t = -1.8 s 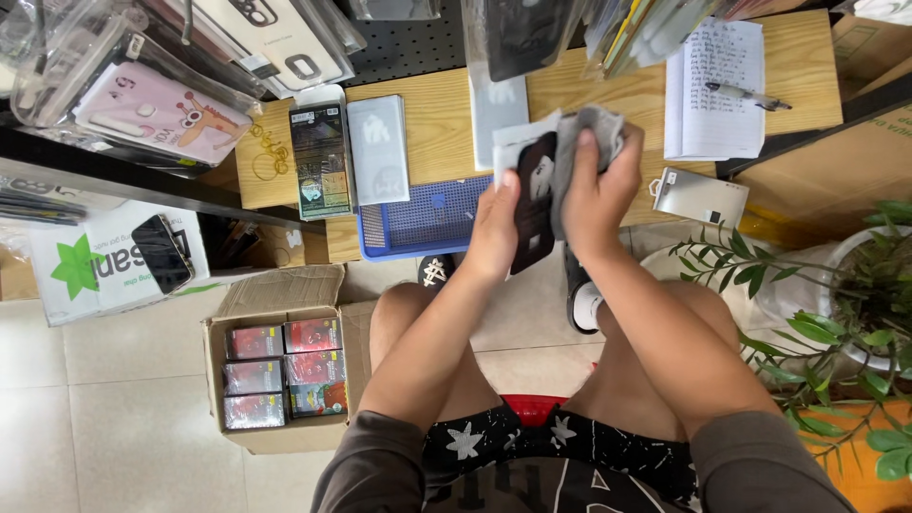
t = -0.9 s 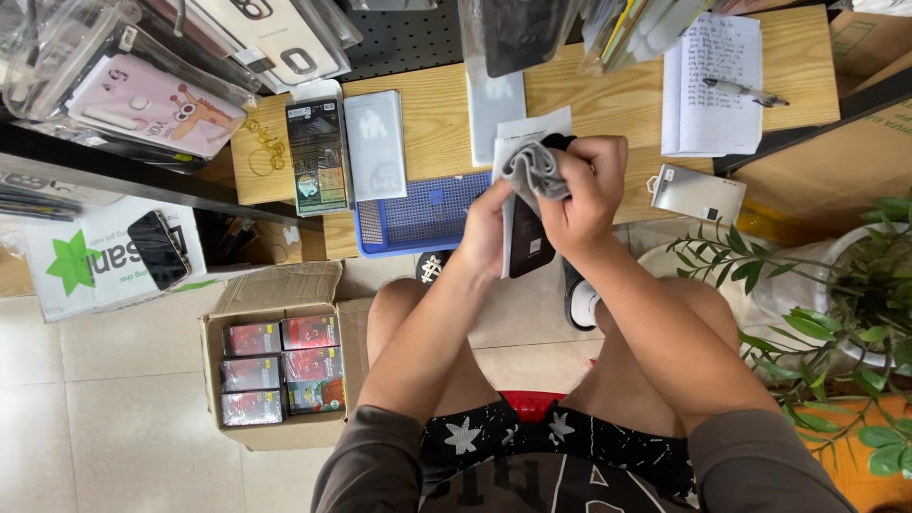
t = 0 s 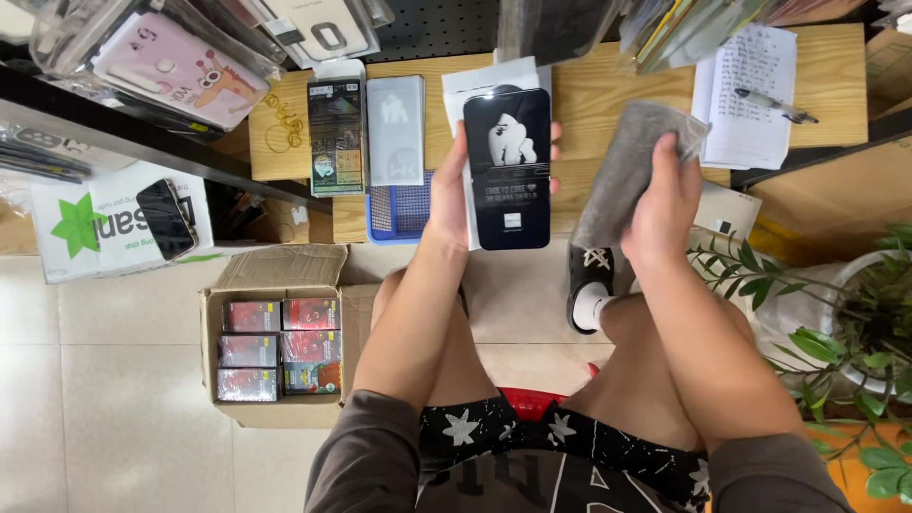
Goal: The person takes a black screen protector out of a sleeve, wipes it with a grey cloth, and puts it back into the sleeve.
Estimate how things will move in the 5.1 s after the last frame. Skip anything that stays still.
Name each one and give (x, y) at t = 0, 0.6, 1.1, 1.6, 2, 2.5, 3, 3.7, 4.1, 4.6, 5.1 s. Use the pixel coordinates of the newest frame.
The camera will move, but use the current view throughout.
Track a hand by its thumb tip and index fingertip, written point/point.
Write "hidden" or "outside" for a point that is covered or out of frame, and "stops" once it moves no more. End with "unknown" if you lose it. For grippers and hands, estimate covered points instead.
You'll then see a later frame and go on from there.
black screen protector: (510, 168) (536, 227) (498, 142) (470, 145) (513, 168) (527, 174) (528, 162) (545, 181) (560, 207) (578, 228) (656, 173)
white translucent sleeve: (465, 121) (517, 169) (451, 101) (417, 93) (465, 118) (482, 118) (494, 115) (502, 130) (532, 141) (532, 208) (549, 208)
grey cloth: (634, 171) (576, 150) (513, 223) (525, 250) (620, 129) (601, 123) (610, 120) (631, 114) stops
left hand: (470, 109)/(538, 110) (534, 148)/(573, 165) (449, 108)/(527, 85) (414, 109)/(501, 90) (471, 106)/(546, 116) (485, 111)/(566, 125) (498, 119)/(544, 109) (498, 136)/(582, 130) (536, 139)/(588, 153) (556, 171)/(602, 180) (551, 166)/(548, 168)
right hand: (666, 138)/(659, 126) (546, 175)/(546, 154) (503, 251)/(478, 238) (527, 231)/(535, 229) (622, 104)/(628, 105) (601, 123)/(600, 113) (586, 121)/(591, 149) (630, 111)/(614, 86) (624, 126)/(568, 118) (650, 231)/(554, 150) (688, 189)/(646, 90)

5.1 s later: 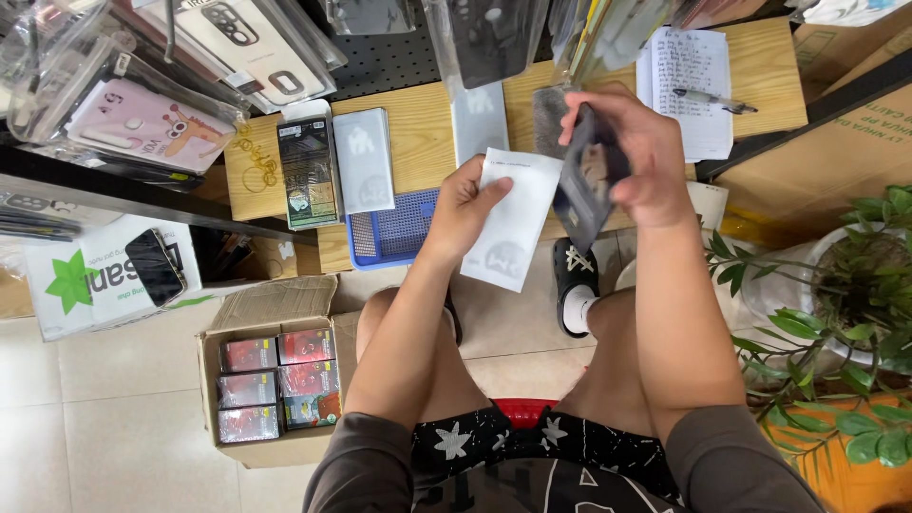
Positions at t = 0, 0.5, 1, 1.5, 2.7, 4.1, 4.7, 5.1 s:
black screen protector: (589, 177) (676, 143) (630, 153) (628, 154) (519, 173) hidden hidden hidden
white translucent sleeve: (510, 219) (520, 240) (524, 255) (519, 264) (511, 239) (511, 159) stops
left hand: (507, 180)/(505, 182) (528, 212)/(532, 216) (540, 236)/(536, 232) (544, 235)/(543, 234) (514, 185)/(513, 183) (456, 161)/(442, 138) (506, 167)/(461, 161) (472, 160)/(462, 146)
right hand: (615, 188)/(572, 103) (798, 98)/(697, 34) (731, 97)/(627, 60) (721, 96)/(619, 64) (539, 186)/(510, 159) (536, 157)/(550, 145) (516, 164)/(570, 155) (543, 153)/(561, 137)

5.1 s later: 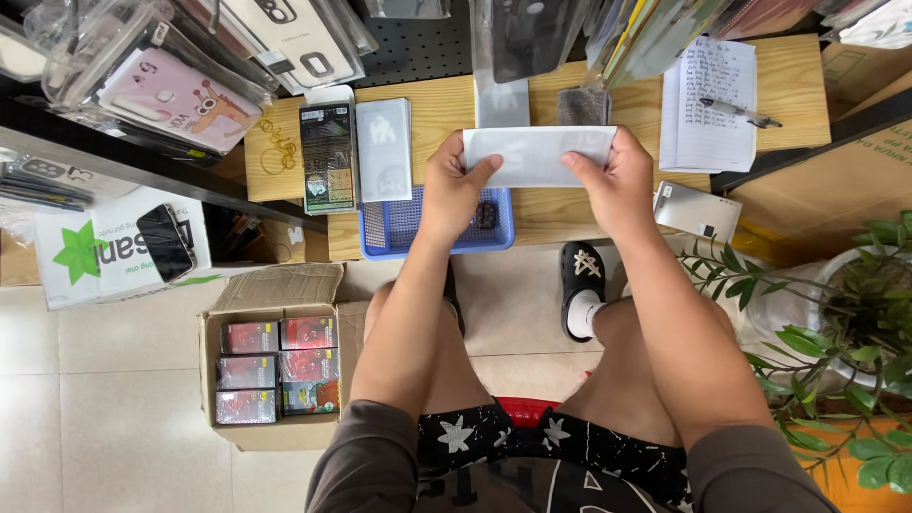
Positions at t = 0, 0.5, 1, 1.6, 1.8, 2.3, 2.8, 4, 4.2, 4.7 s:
white translucent sleeve: (537, 157) (521, 153) (541, 153) (530, 150) (541, 126) (496, 120) stops
white translucent sleeve: (383, 150) (383, 150) (383, 150) (383, 150) (383, 150) (383, 150) (383, 150) (408, 256) (469, 320) (575, 309)
left hand: (494, 157)/(486, 143) (479, 154)/(452, 112) (532, 162)/(484, 150) (492, 153)/(477, 150) (463, 138)/(446, 121) (443, 148)/(439, 141) (418, 185)/(411, 202) (432, 328)/(424, 309) (486, 375)/(479, 353) (444, 376)/(421, 328)
right hand: (567, 155)/(586, 140) (534, 188)/(572, 119) (542, 161)/(586, 149) (565, 149)/(580, 147) (585, 144)/(579, 140) (502, 169)/(498, 153) (507, 171)/(509, 152) (641, 332)/(674, 283) (594, 311)/(604, 291) (553, 318)/(548, 322)

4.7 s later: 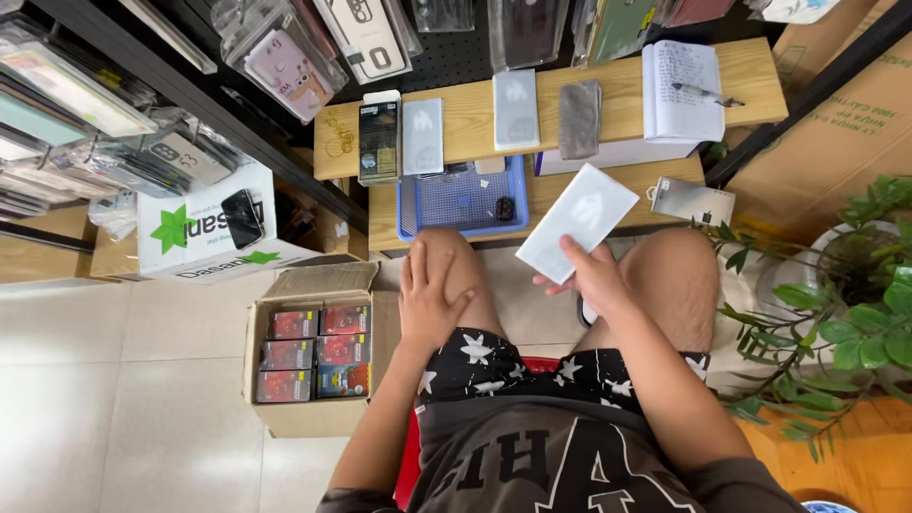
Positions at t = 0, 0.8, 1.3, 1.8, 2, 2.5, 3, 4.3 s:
white translucent sleeve: (577, 224) (552, 220) (528, 243) (525, 249) (519, 246) (539, 287) (541, 299) (516, 309)
black screen protector: hidden hidden hidden (524, 199) (516, 188) (550, 220) (575, 225) (519, 261)
left hand: (471, 294)/(453, 254) (428, 289)/(410, 290) (502, 224)/(522, 193) (500, 203)/(556, 225) (498, 201)/(550, 215) (529, 222)/(571, 235) (552, 273)/(585, 272) (490, 213)/(543, 217)
right hand: (560, 234)/(557, 245) (543, 248)/(545, 257) (523, 272)/(526, 277) (526, 283)/(528, 287) (529, 284)/(528, 283) (590, 215)/(546, 187) (621, 198)/(575, 177) (582, 211)/(579, 208)

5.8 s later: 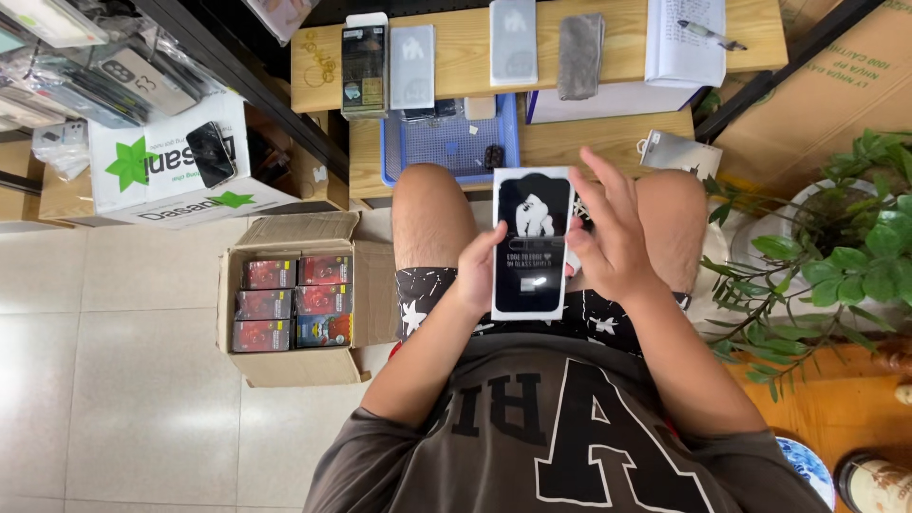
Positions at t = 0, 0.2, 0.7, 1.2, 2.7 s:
white translucent sleeve: (527, 285) (525, 287) (504, 169) (473, 146) (494, 151)
black screen protector: (532, 242) (533, 251) (512, 238) (488, 220) (500, 222)
left hand: (510, 217)/(559, 221) (511, 225)/(547, 225) (483, 201)/(526, 207) (439, 173)/(516, 175) (452, 166)/(533, 182)
right hand: (569, 232)/(573, 169) (553, 232)/(555, 165) (520, 284)/(504, 225) (499, 347)/(477, 298) (501, 332)/(472, 286)

